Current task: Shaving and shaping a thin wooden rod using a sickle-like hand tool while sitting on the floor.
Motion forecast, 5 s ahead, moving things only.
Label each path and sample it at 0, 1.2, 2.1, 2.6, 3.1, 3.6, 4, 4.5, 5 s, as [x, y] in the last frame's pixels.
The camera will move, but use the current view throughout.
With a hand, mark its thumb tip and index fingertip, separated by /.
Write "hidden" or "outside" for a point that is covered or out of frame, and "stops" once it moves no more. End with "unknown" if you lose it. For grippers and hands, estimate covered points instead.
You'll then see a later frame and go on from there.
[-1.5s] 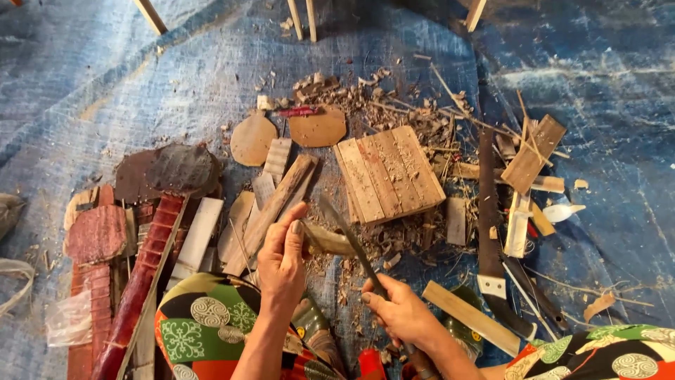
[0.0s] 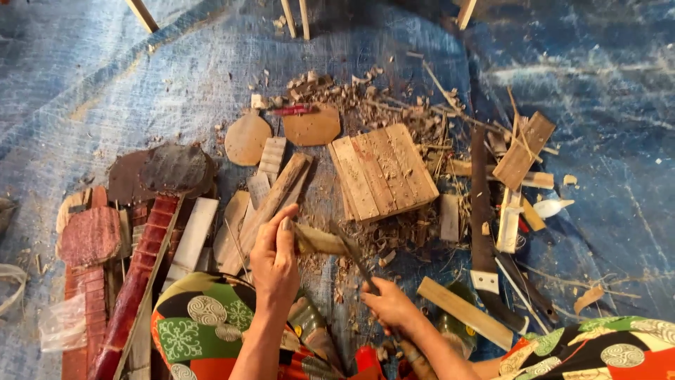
thin flat wooden slat: [320, 241] [319, 244] [319, 245] [320, 244] [328, 248] [341, 241] [341, 238] [339, 237] [331, 243]
sickle-like hooked knife: [374, 291] [374, 284] [375, 283] [369, 289] [388, 287] [392, 289] [386, 292] [381, 296] [386, 289]
left hand: [287, 227]/[296, 209] [282, 223]/[291, 210] [283, 223]/[292, 211] [284, 219]/[294, 208] [329, 243]/[309, 213] [318, 236]/[320, 215] [318, 236]/[319, 214] [315, 238]/[315, 214] [324, 228]/[305, 221]
right hand: [361, 295]/[363, 297] [358, 292]/[358, 292] [361, 292]/[358, 291] [359, 298]/[358, 298] [374, 288]/[372, 290] [378, 294]/[373, 286] [375, 300]/[373, 297] [369, 303]/[362, 294] [373, 296]/[368, 292]

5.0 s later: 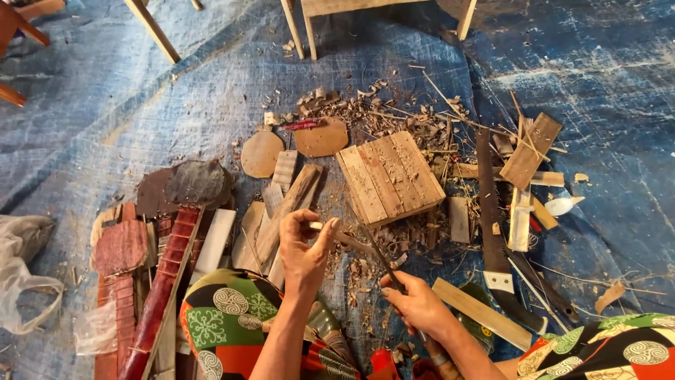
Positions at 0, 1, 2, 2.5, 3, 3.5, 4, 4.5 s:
sickle-like hooked knife: [398, 286] [368, 300] [384, 292] [383, 289] [381, 290] [383, 293] [387, 291] [386, 280]
left hand: [335, 223]/[317, 217] [332, 274]/[305, 237] [350, 260]/[327, 222] [346, 260]/[324, 222] [346, 266]/[323, 228] [349, 262]/[324, 226] [352, 257]/[323, 222] [363, 256]/[333, 216]
right hand: [384, 293]/[380, 289] [361, 313]/[352, 303] [372, 303]/[364, 298] [369, 301]/[366, 303] [371, 302]/[367, 304] [375, 300]/[369, 303] [375, 300]/[372, 302] [375, 299]/[373, 296]

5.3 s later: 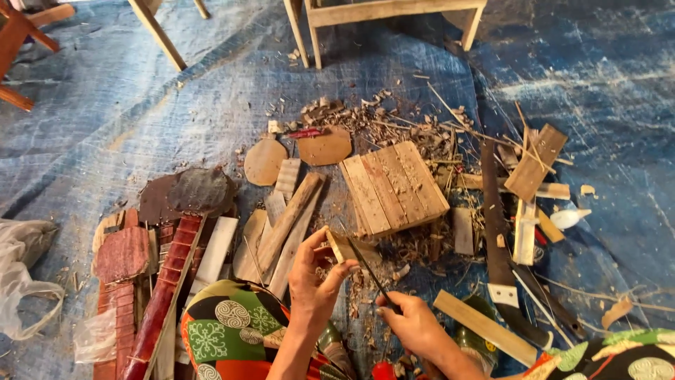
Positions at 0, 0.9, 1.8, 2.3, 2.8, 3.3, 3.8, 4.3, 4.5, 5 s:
thin flat wooden slat: [352, 249] [350, 249] [348, 248] [348, 247] [348, 250] [324, 250] [371, 247] [336, 256] [321, 252] [356, 256]
sickle-like hooked knife: [387, 301] [387, 298] [381, 305] [384, 300] [395, 304] [403, 295] [429, 279] [418, 286] [416, 291] [418, 295]
left hand: [355, 264]/[330, 228] [348, 268]/[321, 229] [349, 266]/[320, 230] [347, 265]/[320, 229] [338, 262]/[313, 227] [304, 244]/[305, 242] [278, 247]/[288, 257] [297, 252]/[301, 252] [309, 253]/[312, 264] [316, 248]/[321, 225]
right hand: [381, 310]/[376, 312] [376, 313]/[371, 312] [378, 320]/[371, 316] [379, 314]/[376, 318] [386, 311]/[382, 315] [395, 310]/[390, 306] [426, 305]/[416, 296] [412, 308]/[404, 295] [406, 307]/[403, 296] [406, 311]/[403, 303]

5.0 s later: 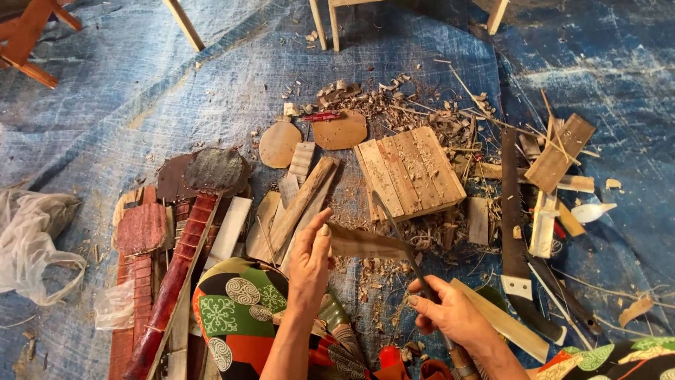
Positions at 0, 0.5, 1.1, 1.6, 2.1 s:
thin flat wooden slat: [364, 244] [372, 253] [370, 252] [368, 250] [370, 260]
sickle-like hooked knife: [424, 286] [400, 302] [406, 304] [418, 313] [445, 354]
left hand: [324, 234]/[330, 212] [340, 236]/[343, 236] [335, 237]/[340, 239] [323, 234]/[335, 230] [362, 250]/[348, 236]
right hand: [411, 301]/[409, 293] [392, 312]/[389, 311] [397, 311]/[392, 311] [408, 323]/[402, 317] outside/[477, 362]

